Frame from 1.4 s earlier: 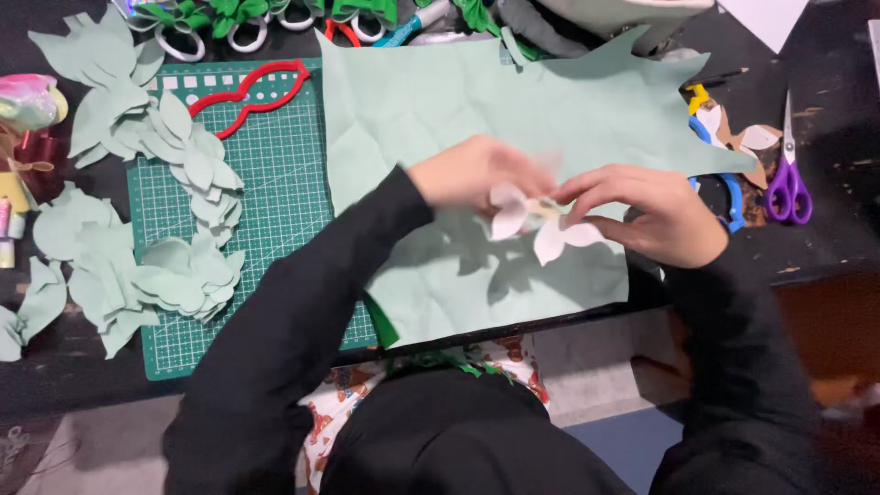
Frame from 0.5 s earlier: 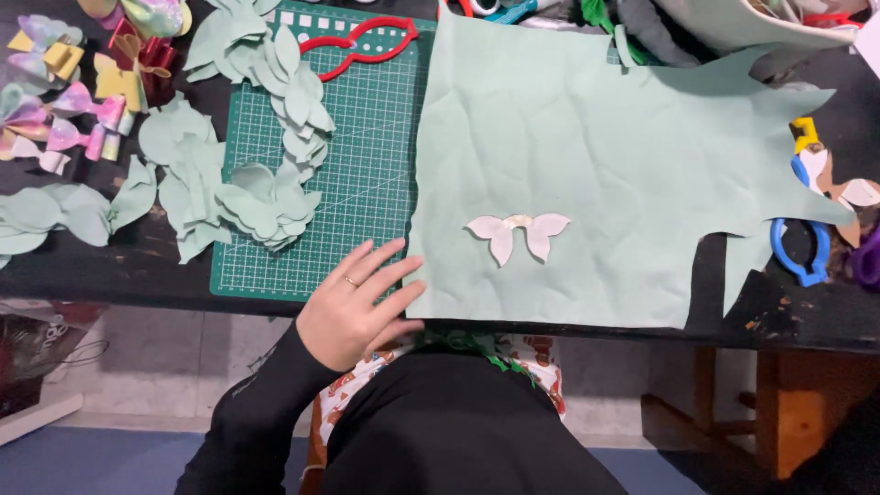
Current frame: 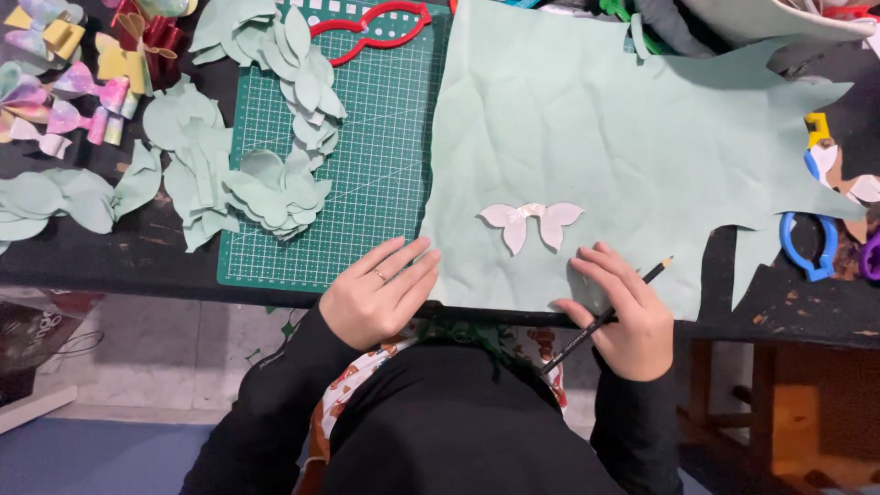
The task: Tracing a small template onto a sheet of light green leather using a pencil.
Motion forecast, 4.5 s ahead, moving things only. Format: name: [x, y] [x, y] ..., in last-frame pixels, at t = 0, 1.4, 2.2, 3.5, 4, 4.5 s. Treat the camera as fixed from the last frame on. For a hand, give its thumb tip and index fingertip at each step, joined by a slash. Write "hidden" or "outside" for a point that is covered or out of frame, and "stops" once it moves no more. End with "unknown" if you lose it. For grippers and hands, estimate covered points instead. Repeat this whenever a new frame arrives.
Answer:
small white leaf-shaped bow template: [531, 221] [519, 256] [461, 275] [462, 279] [465, 272] [467, 272]
black pencil: [608, 315] [613, 256] [477, 244] [479, 247] [548, 288] [546, 304]
light green leather sheet: [591, 168] [566, 151] stops
left hand: [417, 284]/[430, 267] [420, 305]/[426, 287] [450, 326]/[446, 292] [477, 336]/[465, 287] stops
right hand: [558, 299]/[580, 260] [550, 252]/[544, 233] [444, 259]/[440, 238] [449, 261]/[445, 241] [507, 274]/[514, 250] [509, 280]/[513, 262]

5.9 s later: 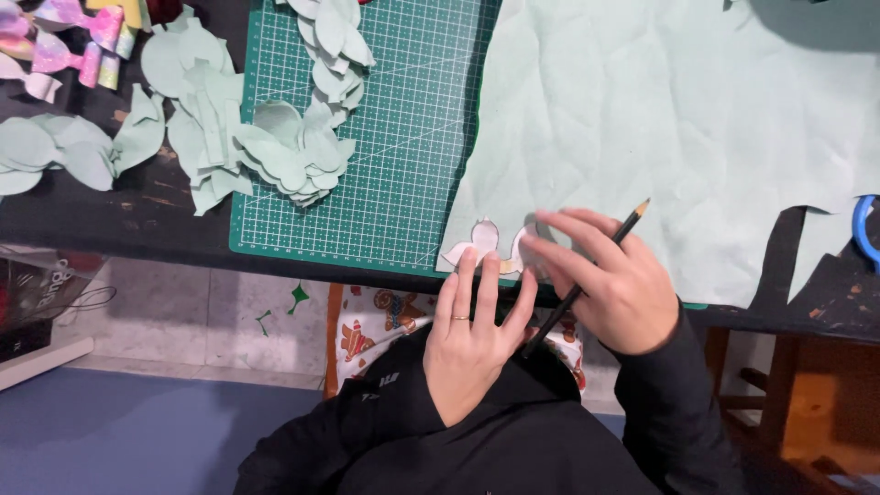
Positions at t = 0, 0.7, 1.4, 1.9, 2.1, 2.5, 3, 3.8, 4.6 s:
small white leaf-shaped bow template: [498, 254] [493, 258] [513, 264] [507, 264] stops
black pencil: [586, 279] [550, 256] [656, 263] [645, 237] [639, 230] [633, 237] [630, 256] [619, 260] [609, 229]
left hand: [525, 315]/[527, 271] [499, 309]/[530, 264] [514, 347]/[536, 272] [508, 354]/[535, 275] [511, 351]/[530, 275] [518, 351]/[526, 274] [533, 347]/[522, 269] [526, 343]/[521, 271] [515, 342]/[518, 273]
right hand: [552, 270]/[529, 235] [546, 238]/[488, 214] [596, 229]/[581, 229] [548, 242]/[576, 232] [546, 240]/[575, 229] [541, 245]/[572, 238] [537, 253]/[565, 245] [524, 255]/[550, 251] [520, 242]/[549, 233]

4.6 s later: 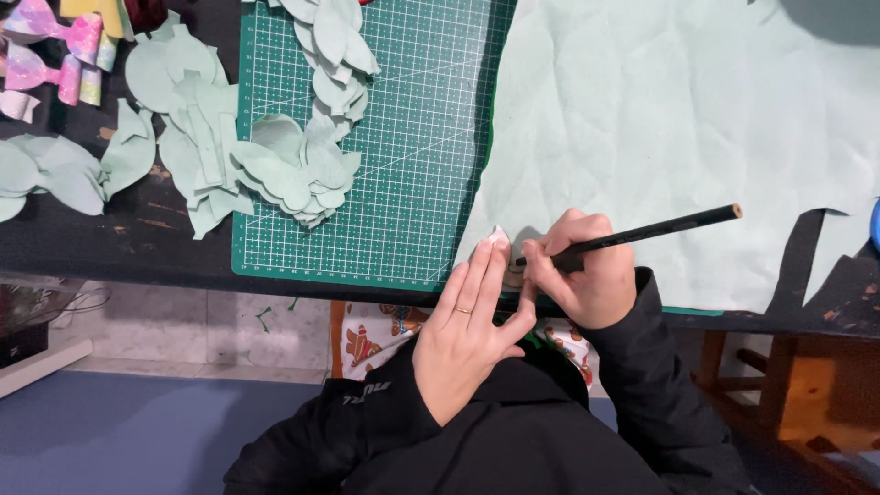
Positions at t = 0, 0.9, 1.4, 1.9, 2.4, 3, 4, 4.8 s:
small white leaf-shaped bow template: [510, 265] [512, 267] [513, 269] [513, 271] [518, 269] [515, 271] [526, 279] [524, 275]
black pencil: [624, 237] [636, 228] [630, 234] [622, 248] [702, 243] [670, 282] [600, 329] [587, 335]
left hand: [522, 348]/[526, 280] [529, 341]/[528, 283] [530, 344]/[527, 292] [528, 342]/[528, 288] [528, 351]/[531, 282] [520, 329]/[525, 287] [499, 308]/[502, 272] [496, 296]/[494, 265]
right hand: [529, 248]/[561, 240] [534, 227]/[569, 223] [527, 226]/[560, 227] [518, 229]/[542, 237] [575, 225]/[616, 221] [558, 264]/[587, 272] [561, 290]/[570, 274] [552, 294]/[562, 272]

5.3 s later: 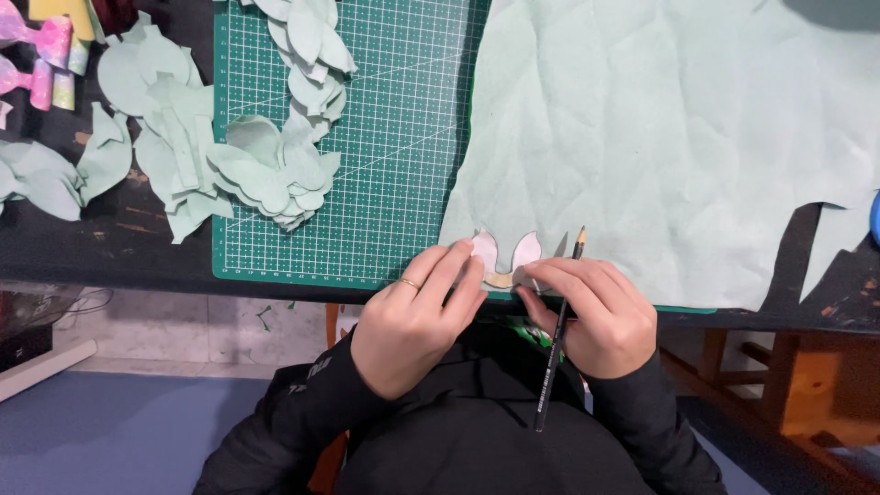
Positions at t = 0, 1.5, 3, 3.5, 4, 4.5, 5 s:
black pencil: [560, 330] [551, 321] [641, 235] [636, 245] [641, 250] stops
left hand: [477, 285]/[472, 257] [468, 309]/[485, 268] [527, 353]/[510, 267] [525, 350]/[508, 272] [522, 350]/[511, 271] [512, 340]/[508, 277] [517, 344]/[513, 277]
right hand: [526, 284]/[536, 264] [524, 284]/[517, 265] [552, 249]/[583, 233] [546, 259]/[577, 243] [547, 257]/[578, 244] [549, 244]/[583, 232] [549, 246]/[582, 237]

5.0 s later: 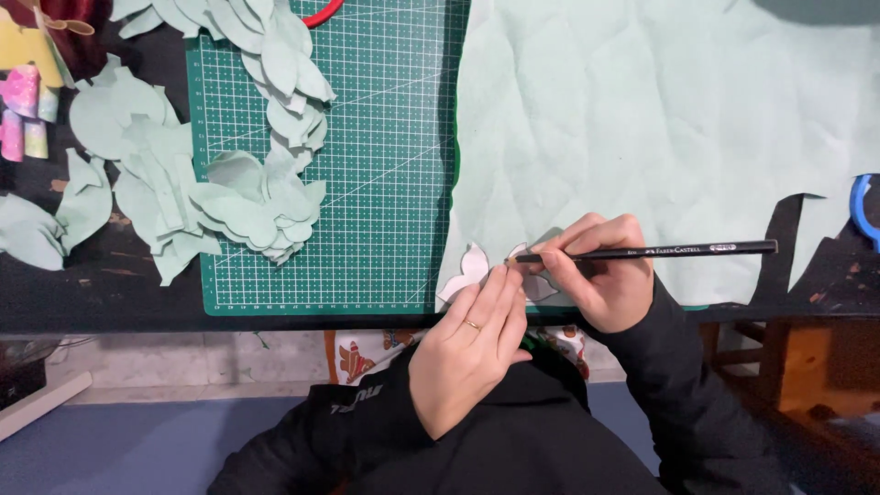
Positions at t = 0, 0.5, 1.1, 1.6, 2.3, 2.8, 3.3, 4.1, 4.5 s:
black pencil: [642, 252] [655, 255] [663, 259] [685, 257] [661, 251] [668, 250] [671, 247] [663, 242] [660, 240]
left hand: [523, 353]/[515, 288] [523, 349]/[516, 290] [522, 367]/[520, 285] [508, 379]/[527, 280] stops
right hand: [548, 255]/[581, 244] [560, 244]/[595, 237] [569, 239]/[605, 234] [584, 252]/[623, 238] [558, 256]/[593, 250] [564, 251]/[598, 247] [565, 245]/[600, 239] [556, 235]/[591, 228] [555, 233]/[592, 224]

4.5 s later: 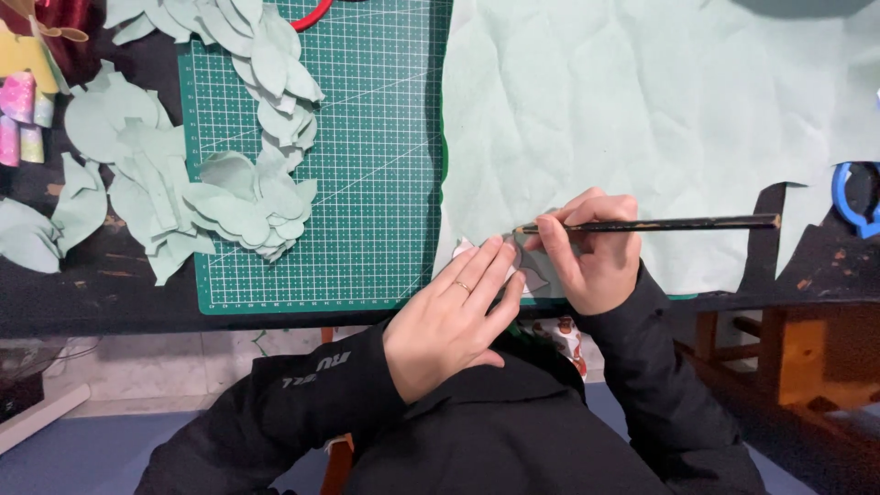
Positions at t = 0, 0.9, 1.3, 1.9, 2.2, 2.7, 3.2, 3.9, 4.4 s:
black pencil: [646, 226] [653, 260] [649, 265] [664, 277] [670, 279] [674, 275] [703, 252] [635, 297] [635, 282]
left hand: [497, 372]/[518, 275] [497, 365]/[522, 272] [498, 362]/[525, 275] [495, 363]/[530, 272] [495, 365]/[532, 271] [492, 361]/[533, 271] [497, 307]/[533, 272] [507, 290]/[536, 276] [504, 281]/[535, 272]
right hand: [544, 223]/[579, 212] [554, 259]/[589, 249] [550, 258]/[585, 250] [561, 260]/[597, 255] [565, 262]/[601, 259] [569, 262]/[600, 260] [597, 254]/[631, 246] [542, 284]/[575, 276] [540, 281]/[573, 271]

